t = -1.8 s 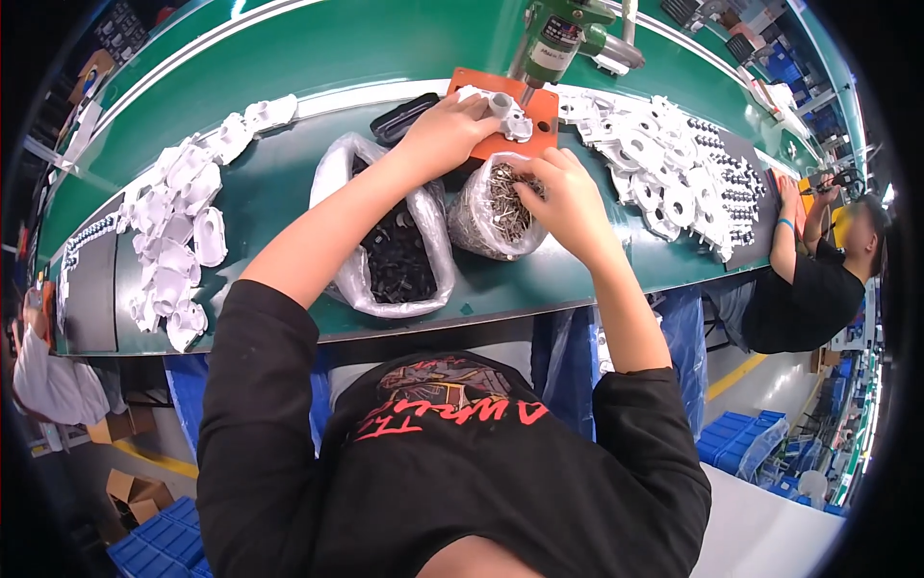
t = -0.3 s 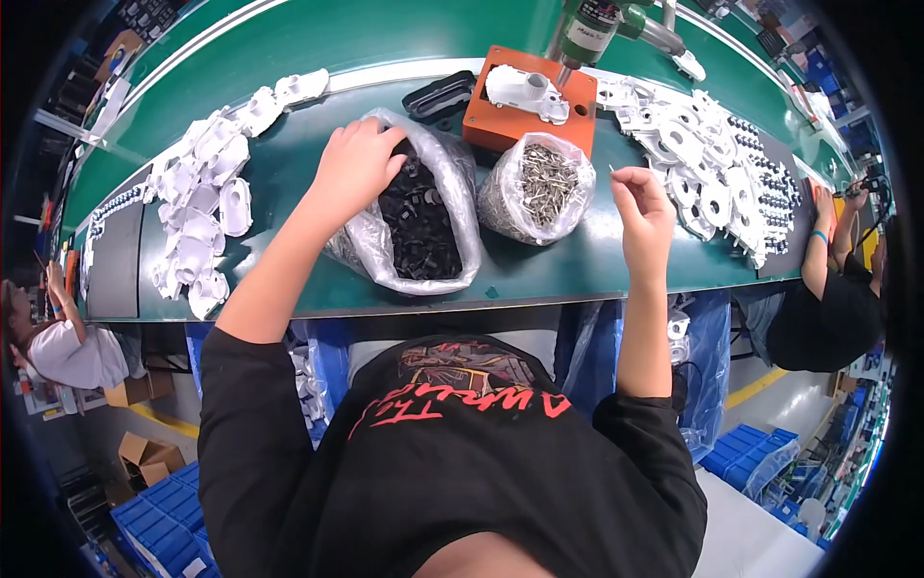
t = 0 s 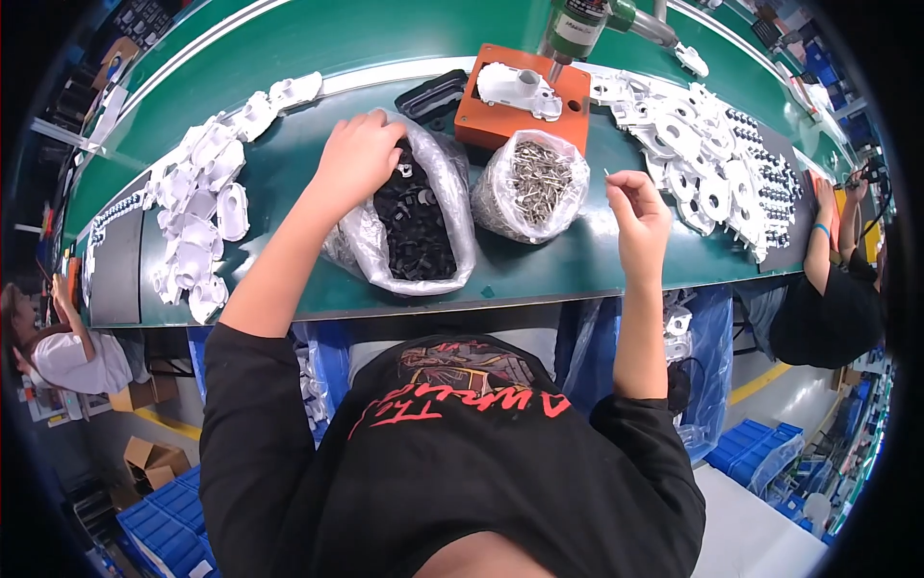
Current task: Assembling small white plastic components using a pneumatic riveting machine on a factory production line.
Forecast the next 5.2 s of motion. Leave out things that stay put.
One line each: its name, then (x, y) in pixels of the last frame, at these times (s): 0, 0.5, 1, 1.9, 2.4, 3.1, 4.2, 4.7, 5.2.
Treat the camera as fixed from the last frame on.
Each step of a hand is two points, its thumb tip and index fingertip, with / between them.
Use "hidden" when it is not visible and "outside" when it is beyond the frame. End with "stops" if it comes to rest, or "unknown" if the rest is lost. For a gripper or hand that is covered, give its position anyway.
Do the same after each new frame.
white plastic housing assembly: (517, 90) (517, 90) (517, 90) (517, 90) (517, 90) (527, 86) (500, 77) (495, 73) (492, 69)
small metal pin: (606, 172) (607, 179) (613, 192) (611, 208) (615, 202) (554, 88) hidden hidden hidden
small black plastic clip: hidden hidden hidden (527, 61) (536, 92) (546, 95) stops
metal press lever: (660, 9) (660, 9) (660, 9) (660, 9) (660, 9) (660, 9) (660, 9) outside (642, 67)
left hand: (394, 152)/(395, 137) (384, 155)/(386, 141) (389, 150)/(389, 139) (524, 46)/(518, 48) (534, 81)/(531, 74) (528, 123)/(529, 105) (526, 121)/(522, 110) (532, 123)/(530, 113) (516, 122)/(520, 108)
right hand: (610, 187)/(610, 180) (611, 193)/(611, 186) (614, 203)/(613, 197) (618, 213)/(614, 208) (621, 208)/(618, 199) (561, 89)/(559, 83) (670, 59)/(660, 46) unknown

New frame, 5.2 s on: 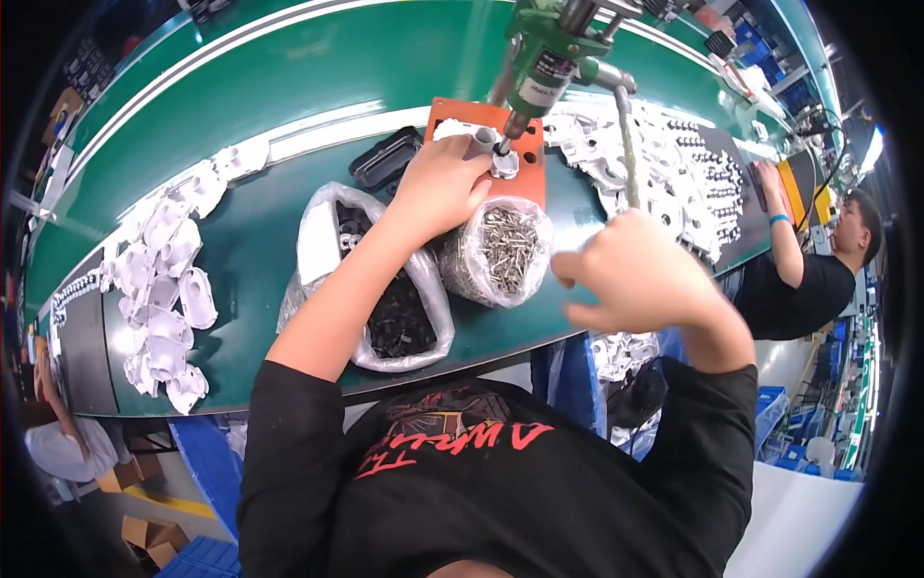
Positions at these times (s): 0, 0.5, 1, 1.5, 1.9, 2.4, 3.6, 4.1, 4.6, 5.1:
white plastic housing assembly: (478, 146) (526, 159) (517, 135) (320, 60) stops
metal press lever: (628, 144) (672, 76) (634, 49) stops
white plastic housing with tube: (241, 158) (241, 158) (241, 158) (241, 158) (267, 154) (416, 215) (461, 262) (444, 208) (498, 148) (510, 143)
round white plastic cover plate: hidden hidden hidden (633, 180) (652, 195) (553, 237) (489, 280) (471, 251) (496, 156) (511, 154)
left hand: (484, 179)/(486, 163) (497, 146)/(484, 120) (489, 134)/(474, 99) (327, 102)/(299, 87) (261, 138)/(246, 140) (387, 205)/(397, 175) (433, 249)/(453, 211) (449, 256)/(455, 237) (462, 154)/(456, 131) (485, 156)/(484, 147)
right hand: (591, 297)/(609, 276) (715, 5)/(680, 1) (625, 178)/(627, 148) (624, 185)/(617, 164) (650, 165)/(651, 155) (577, 227)/(566, 196) (512, 253)/(492, 231) (514, 258)/(503, 233) (537, 254)/(536, 236) (504, 265)/(503, 250)

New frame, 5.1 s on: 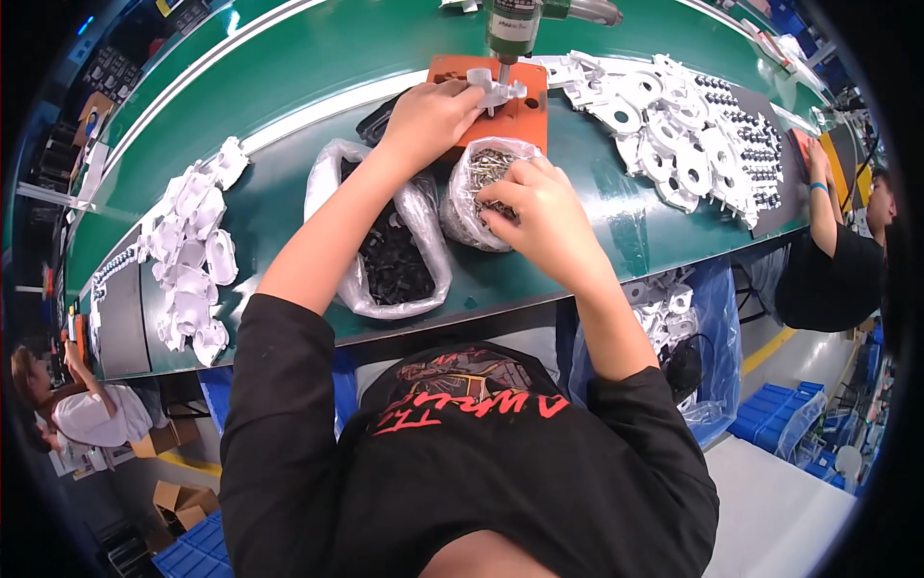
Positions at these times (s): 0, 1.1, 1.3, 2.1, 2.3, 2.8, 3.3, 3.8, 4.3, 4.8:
round white plastic cover plate: (492, 101) (480, 104) (478, 105) (470, 108) stops
small metal pin: hidden (496, 196) (494, 199) (555, 180) (575, 168) (579, 186) (576, 191) (576, 194) hidden hidden
left hand: (474, 108)/(471, 99) (454, 106)/(460, 99) (461, 103)/(463, 83) (373, 170)/(384, 162) (365, 224)/(362, 210) (396, 231)/(393, 214) (398, 227)/(396, 212) (391, 223)/(391, 201) (375, 202)/(379, 187) (370, 183)/(368, 175)
right hand: (492, 212)/(489, 197) (505, 201)/(506, 189) (505, 204)/(507, 194) (564, 180)/(562, 173) (583, 173)/(583, 163) (586, 189)/(587, 177) (583, 193)/(584, 183) (584, 197)/(586, 187) unknown

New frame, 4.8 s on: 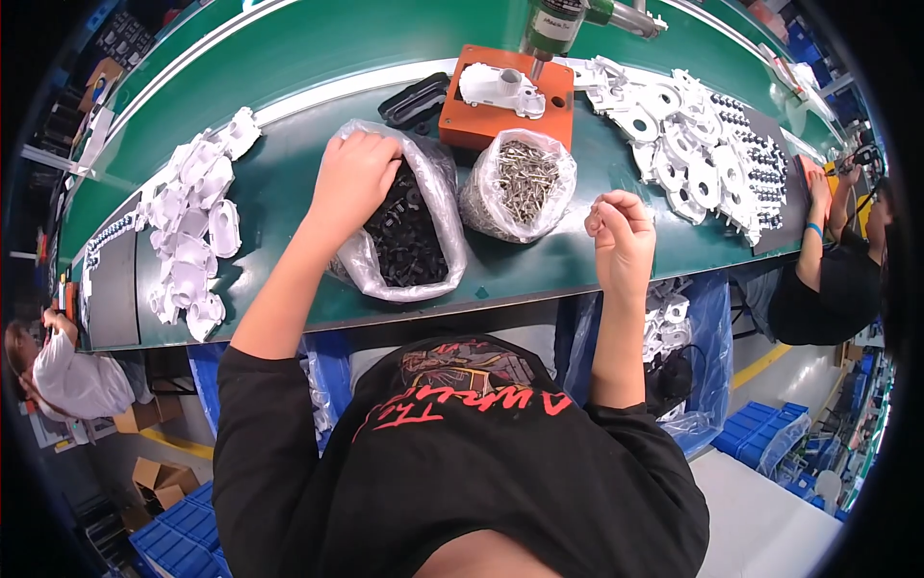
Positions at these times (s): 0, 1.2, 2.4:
left hand: (392, 163)/(391, 155) (526, 81)/(522, 73) (509, 130)/(498, 106)

